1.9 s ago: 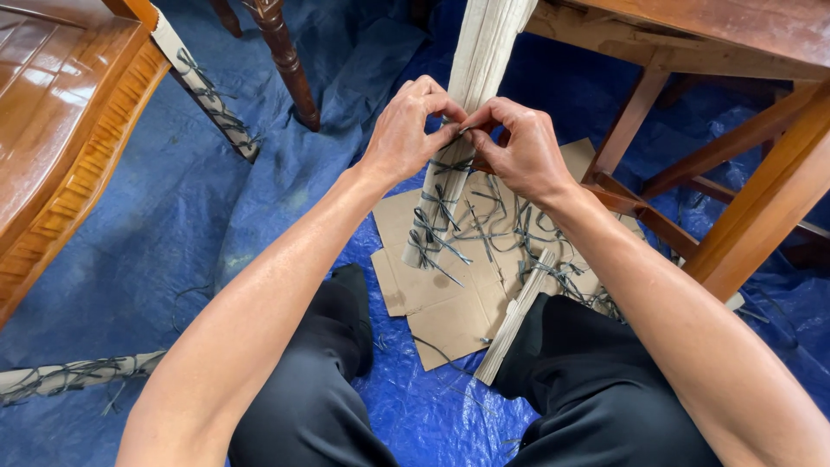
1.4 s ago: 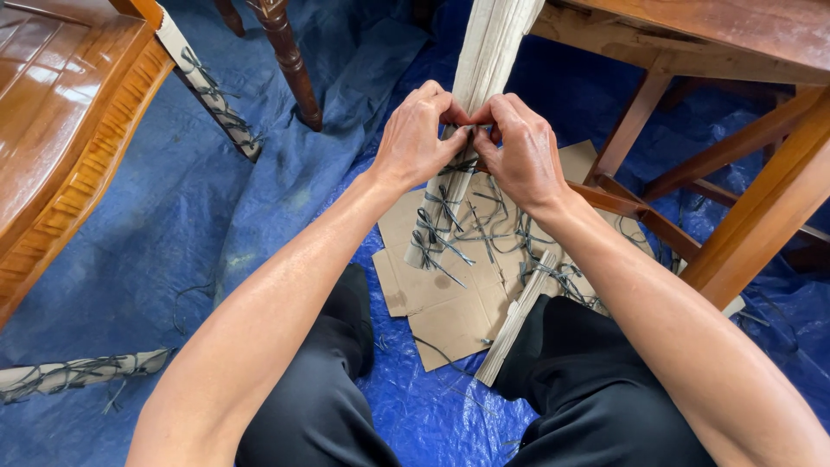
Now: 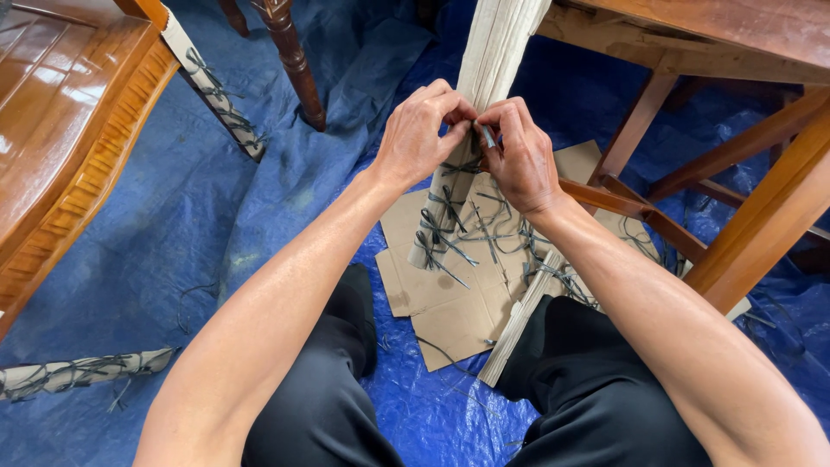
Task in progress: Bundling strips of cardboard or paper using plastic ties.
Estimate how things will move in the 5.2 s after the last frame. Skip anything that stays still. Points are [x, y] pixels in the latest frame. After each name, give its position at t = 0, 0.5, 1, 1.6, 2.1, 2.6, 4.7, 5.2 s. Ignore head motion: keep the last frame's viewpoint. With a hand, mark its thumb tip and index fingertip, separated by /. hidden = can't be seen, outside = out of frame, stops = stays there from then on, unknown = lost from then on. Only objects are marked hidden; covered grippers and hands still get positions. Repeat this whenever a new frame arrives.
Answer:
dark grey plastic tie: [475, 127] [476, 124] [478, 129] [493, 134] stops
dark grey plastic tie: hidden hidden hidden hidden hidden hidden [525, 91] [543, 84]
left hand: [466, 127]/[470, 118] [461, 115]/[457, 109] [457, 111]/[452, 109] [450, 133]/[464, 87] [454, 104]/[462, 58] [447, 111]/[456, 65] unknown
right hand: [480, 133]/[487, 118] [484, 129]/[492, 122] [490, 141]/[496, 132] [529, 243]/[531, 246] [528, 242]/[540, 229] [521, 218]/[523, 222] [561, 86]/[557, 94] [585, 69]/[581, 73]

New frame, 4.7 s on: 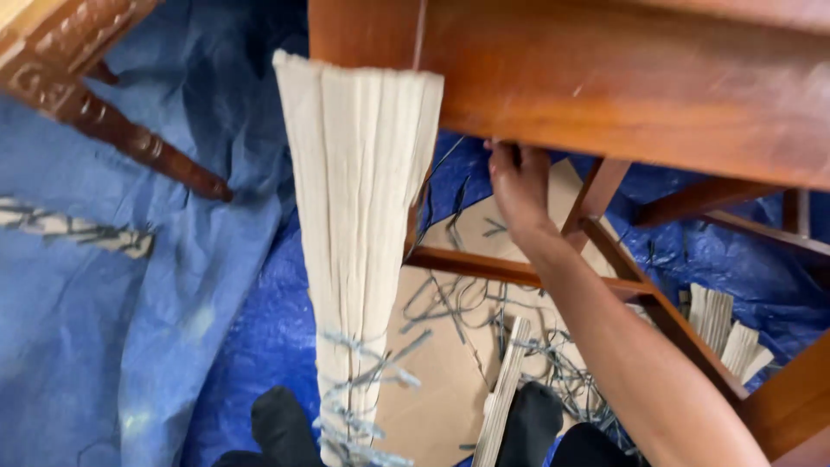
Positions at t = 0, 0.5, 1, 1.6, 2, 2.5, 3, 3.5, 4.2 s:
dark grey plastic tie: [451, 150] [467, 153] [429, 152] [442, 242] [434, 241] [363, 296] [317, 279] [287, 263] [364, 291]
right hand: [498, 140]/[495, 150] [521, 130]/[516, 134] [450, 150]/[443, 168] [417, 195]/[409, 207] [472, 246]/[484, 248] [373, 289]/[403, 282] [353, 290]/[354, 271] [362, 276]/[370, 256] [355, 301]/[347, 283]

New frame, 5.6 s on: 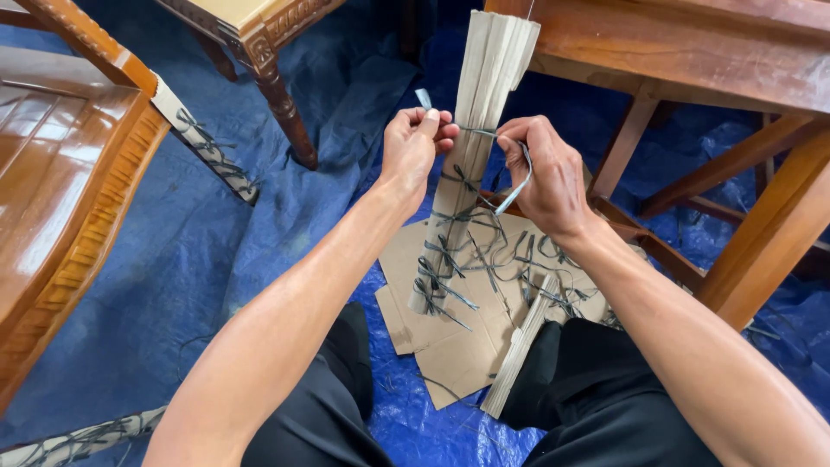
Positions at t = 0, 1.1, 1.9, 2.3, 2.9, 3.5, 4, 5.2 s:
dark grey plastic tie: [480, 131] [469, 113] [467, 130] [468, 128] [473, 132] [468, 136] [469, 137] [466, 129]
left hand: [434, 109]/[438, 113] [466, 110]/[458, 110] [461, 140]/[458, 132] [457, 125]/[452, 123] [459, 131]/[458, 121] [441, 118]/[434, 115] [453, 129]/[446, 123] [404, 185]/[402, 164]
right hand: [501, 136]/[509, 137] [462, 130]/[463, 120] [471, 140]/[478, 133] [472, 128]/[479, 118] [469, 133]/[484, 126] [488, 152]/[501, 150] [491, 155]/[501, 150] [543, 240]/[547, 239]

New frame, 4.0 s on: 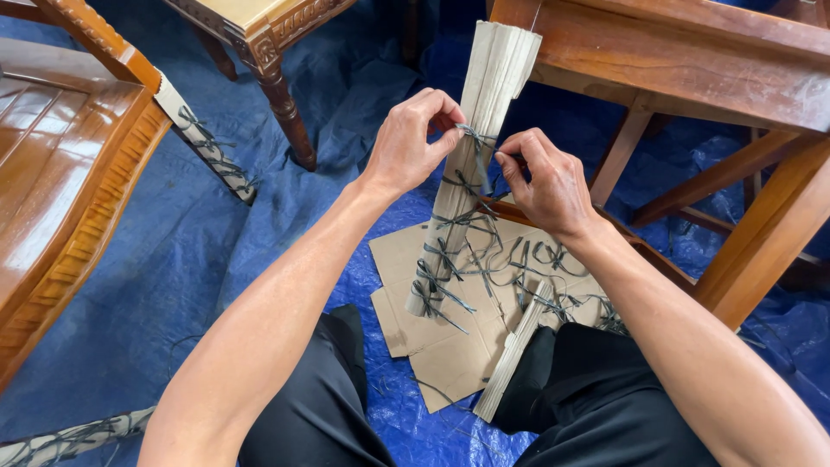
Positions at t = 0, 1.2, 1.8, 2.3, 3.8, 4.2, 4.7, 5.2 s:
left hand: [462, 130]/[456, 124] [411, 185]/[410, 164] [352, 205]/[346, 187] [376, 202]/[372, 182] [443, 114]/[459, 67] [455, 87]/[450, 96] [448, 71]/[443, 74] [462, 87]/[452, 86]
right hand: [498, 157]/[508, 152] [544, 243]/[548, 242] [538, 332]/[539, 328] [499, 277]/[499, 255] [504, 112]/[497, 105] [506, 111]/[507, 105] [531, 107]/[535, 106] [512, 98]/[523, 93]

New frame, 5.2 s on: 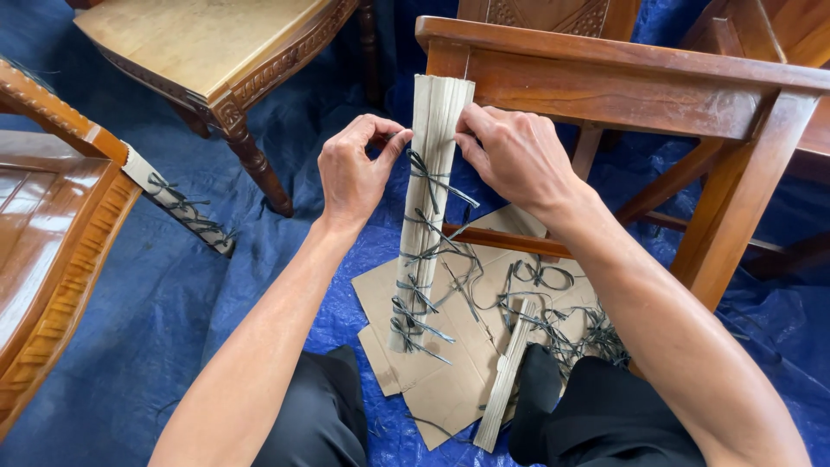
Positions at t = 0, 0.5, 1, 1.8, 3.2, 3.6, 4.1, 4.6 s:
dark grey plastic tie: [450, 137] [430, 120] [448, 132] [439, 136] [441, 129] [437, 130] [426, 120] [436, 116]
left hand: [409, 132]/[399, 132] [424, 135]/[421, 129] [443, 123]/[439, 117] [432, 131]/[423, 139] [402, 115]/[401, 119] [408, 123]/[405, 129] [423, 119]/[411, 121] [419, 127]/[425, 112]
right hand: [457, 138]/[469, 132] [431, 127]/[441, 120] [430, 135]/[428, 123] [446, 142]/[450, 134] [471, 136]/[478, 136] [446, 102]/[454, 110] [435, 120]/[436, 122] [434, 122]/[439, 125]

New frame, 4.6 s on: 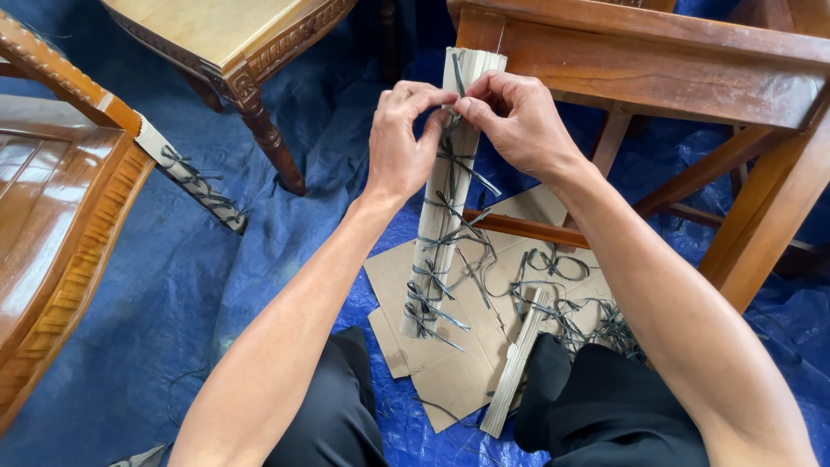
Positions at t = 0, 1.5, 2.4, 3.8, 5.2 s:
dark grey plastic tie: [456, 99] [469, 109] [468, 110] [452, 106] [452, 106]
left hand: [442, 109]/[450, 93] [453, 103]/[467, 88] [445, 105]/[444, 98] [315, 189]/[323, 178] [542, 306]/[546, 288]
right hand: [459, 104]/[463, 108] [475, 113]/[477, 109] [480, 116]/[490, 111] [603, 254]/[609, 244] outside

